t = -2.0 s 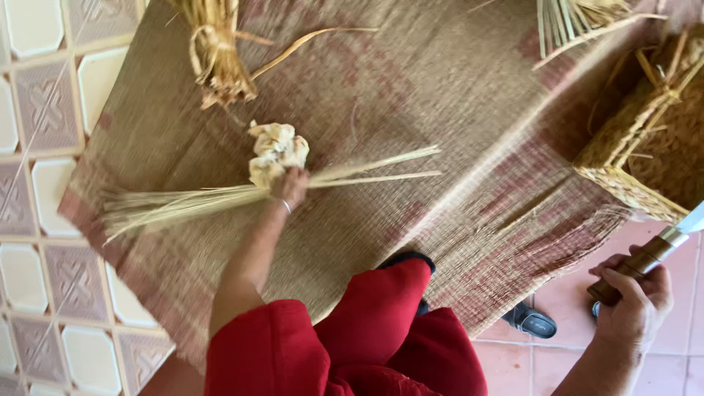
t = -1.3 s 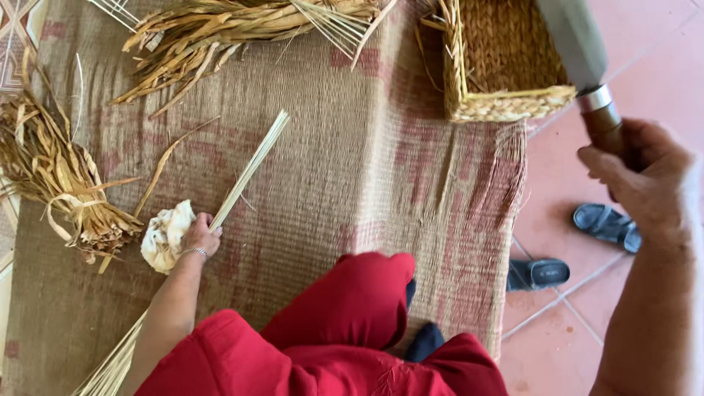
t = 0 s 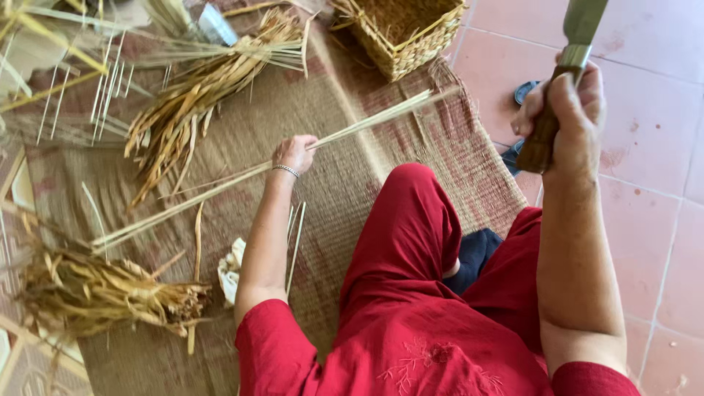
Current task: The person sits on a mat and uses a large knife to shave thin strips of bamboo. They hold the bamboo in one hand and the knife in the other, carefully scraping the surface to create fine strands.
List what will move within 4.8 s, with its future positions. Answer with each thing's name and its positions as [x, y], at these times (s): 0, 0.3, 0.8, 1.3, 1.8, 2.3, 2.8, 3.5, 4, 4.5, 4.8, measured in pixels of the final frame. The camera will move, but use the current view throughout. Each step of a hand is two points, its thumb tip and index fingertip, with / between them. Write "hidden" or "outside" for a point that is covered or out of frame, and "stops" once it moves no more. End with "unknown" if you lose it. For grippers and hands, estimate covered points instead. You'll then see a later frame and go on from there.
large knife with wooden handle: [572, 61] [573, 80] [656, 120] [637, 156] [621, 202] [637, 268] [636, 288] [633, 294] [626, 287] [620, 284] [617, 281]
bundle of thin bamboo strips: [269, 165] [307, 159] stops
single long bamboo strip: hidden hidden [383, 131] [398, 134] [453, 128] [508, 149] [515, 163] [517, 165] [509, 162] [505, 161] [499, 161]
left hand: [313, 145]/[318, 140] [334, 136]/[333, 128] [390, 129]/[382, 132] [517, 155]/[527, 142] [574, 172]/[571, 168] [616, 224]/[623, 216] [617, 242]/[622, 233] [614, 253]/[613, 241] [610, 251]/[606, 241] [608, 252]/[605, 244] [605, 253]/[601, 242]
right hand: [564, 69]/[562, 67] [544, 104]/[566, 85] [612, 122]/[609, 115] [580, 162]/[575, 157] [627, 224]/[622, 186] [673, 282]/[629, 222] [672, 306]/[623, 238] [662, 305]/[617, 245] [659, 307]/[610, 242] [651, 306]/[604, 244] [651, 297]/[602, 242]

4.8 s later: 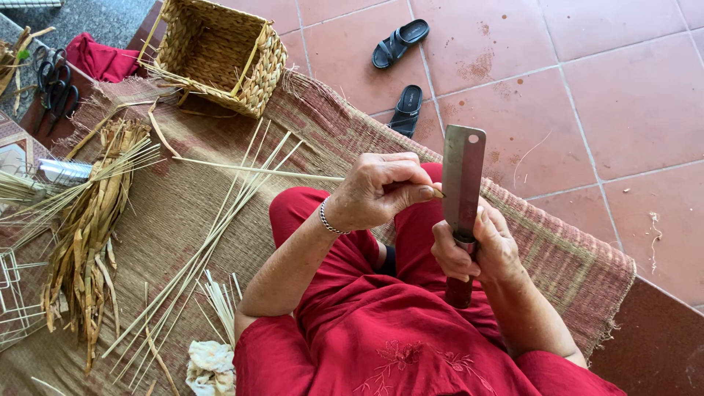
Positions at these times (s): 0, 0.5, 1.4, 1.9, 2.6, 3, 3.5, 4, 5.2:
large knife with wooden handle: [462, 211] [520, 150] [496, 125] [485, 91] [479, 97] [486, 138] [474, 167] [474, 168] [513, 153]
single long bamboo strip: [311, 176] [368, 132] [141, 86] [282, 151] [296, 136] [304, 131] [344, 133] [343, 132] [360, 137]
left hand: [435, 196]/[429, 188] [388, 154]/[387, 136] [78, 66]/[94, 57] [234, 164]/[237, 167] [413, 128]/[415, 120] [425, 123]/[428, 115] [441, 139]/[442, 131] [441, 143]/[441, 136] [441, 142]/[453, 137]
right hand: [487, 210]/[437, 185] [540, 147]/[498, 123] [519, 105]/[486, 88] [507, 78]/[484, 63] [455, 110]/[485, 71] [513, 133]/[471, 98] [501, 164]/[455, 131] [500, 172]/[454, 137] [535, 163]/[497, 149]

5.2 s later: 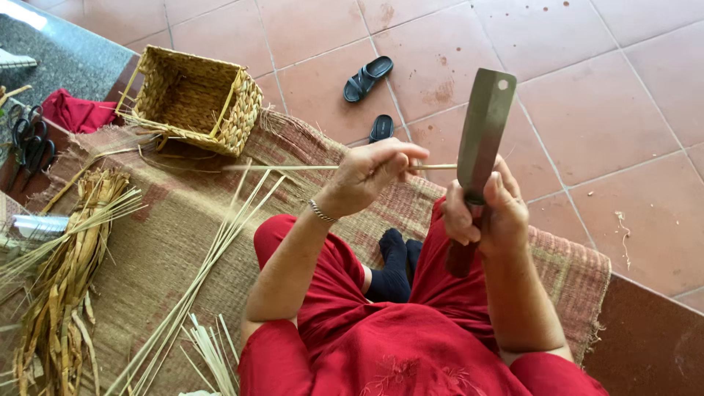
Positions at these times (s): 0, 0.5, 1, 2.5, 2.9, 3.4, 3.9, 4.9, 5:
large knife with wooden handle: [476, 171] [502, 177] [596, 171] [534, 175] [534, 179] [515, 145] [551, 169] [535, 203] [537, 203]
single long bamboo strip: [339, 167] [354, 170] [451, 152] [402, 157] [404, 157] [391, 150] [394, 160] [402, 168] [402, 169]
left hand: [413, 166]/[423, 160] [453, 162]/[456, 154] [426, 97]/[431, 108] [491, 148]/[495, 143] [493, 149]/[493, 139] [474, 133]/[471, 132] [485, 159]/[484, 156] [495, 176]/[493, 172] [495, 176]/[494, 172]
right hand: [497, 178]/[463, 168] [526, 188]/[485, 149] [627, 190]/[571, 143] [572, 184]/[525, 135] [569, 188]/[520, 135] [516, 150]/[528, 121] [569, 181]/[561, 132] [575, 210]/[511, 169] [575, 209]/[511, 168]

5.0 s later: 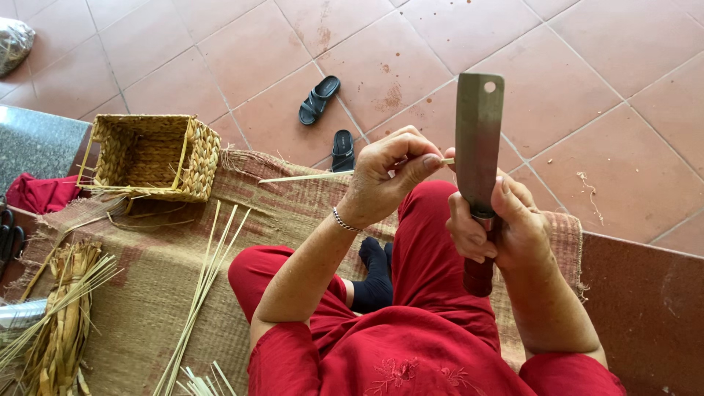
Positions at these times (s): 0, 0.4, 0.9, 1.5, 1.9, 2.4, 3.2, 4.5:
large knife with wooden handle: [477, 180] [473, 182] [471, 180] [483, 157] [482, 158] [470, 155] [511, 142] [512, 157]
single long bamboo strip: [350, 173] [349, 175] [350, 176] [347, 168] [348, 173] [347, 175] [358, 158] [360, 167]
left hand: [437, 163]/[436, 160] [435, 166]/[435, 163] [443, 167]/[439, 162] [430, 157]/[430, 158] [430, 159]/[431, 159] [429, 157]/[432, 156] [432, 142]/[437, 139] [433, 152]/[437, 154]
right hand: [509, 180]/[450, 152] [503, 182]/[447, 156] [499, 184]/[450, 159] [508, 161]/[439, 144] [512, 156]/[436, 154] [498, 151]/[433, 148] [555, 141]/[470, 114] [553, 153]/[467, 130]

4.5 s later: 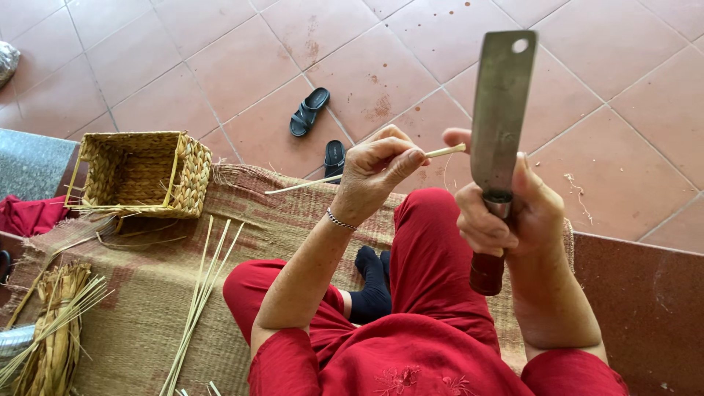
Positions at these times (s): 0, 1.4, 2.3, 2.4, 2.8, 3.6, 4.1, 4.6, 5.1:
large knife with wooden handle: [495, 160] [459, 149] [443, 142] [451, 133] [462, 153] [463, 173] [462, 172] [457, 176] [455, 173]
single long bamboo strip: [350, 174] [342, 170] [336, 141] [353, 135] [343, 160] [347, 162] stops
left hand: [420, 157]/[424, 159] [420, 141]/[420, 145] [427, 128]/[419, 108] [413, 130]/[401, 102] [416, 146]/[421, 135] [422, 155]/[422, 151] stops
right hand: [533, 153]/[451, 135] [483, 136]/[431, 129] [460, 116]/[430, 128] [465, 112]/[429, 120] [486, 141]/[436, 126] [491, 162]/[434, 145] [489, 164]/[434, 146] [480, 165]/[431, 148] [476, 165]/[434, 152]

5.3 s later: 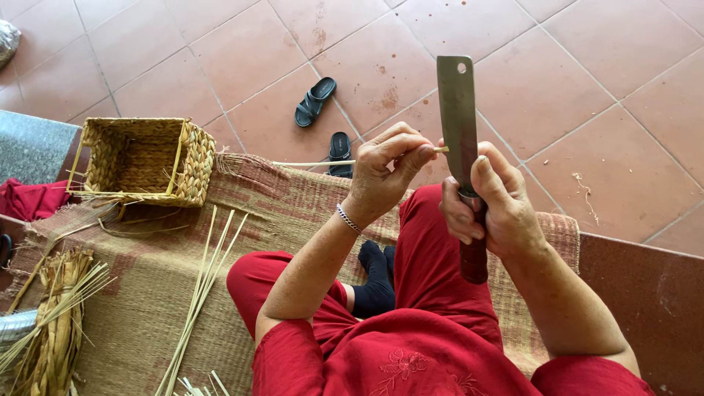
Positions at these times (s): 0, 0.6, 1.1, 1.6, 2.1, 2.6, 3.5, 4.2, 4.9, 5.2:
large knife with wooden handle: [463, 165] [467, 167] [466, 164] [468, 160] [478, 151] [482, 116] [370, 85] [318, 64] [384, 55] [403, 54]
single long bamboo strip: [355, 162] [355, 164] [362, 169] [357, 163] [364, 166] [398, 150] outside [263, 121] [269, 140] [270, 158]
left hand: [435, 151]/[433, 148] [429, 159]/[429, 161] [439, 161]/[438, 161] [419, 162]/[420, 164] [430, 159]/[430, 162] [439, 135]/[440, 144] [337, 0]/outside [209, 48]/[212, 27] outside/[18, 294] outside/[23, 322]
right hand: [487, 158]/[445, 148] [493, 159]/[437, 150] [492, 153]/[443, 152] [492, 165]/[433, 153] [502, 159]/[445, 148] [515, 129]/[449, 133] [364, 25]/[338, 51] [309, 13]/[293, 43] [389, 24]/[372, 56] [416, 31]/[391, 52]

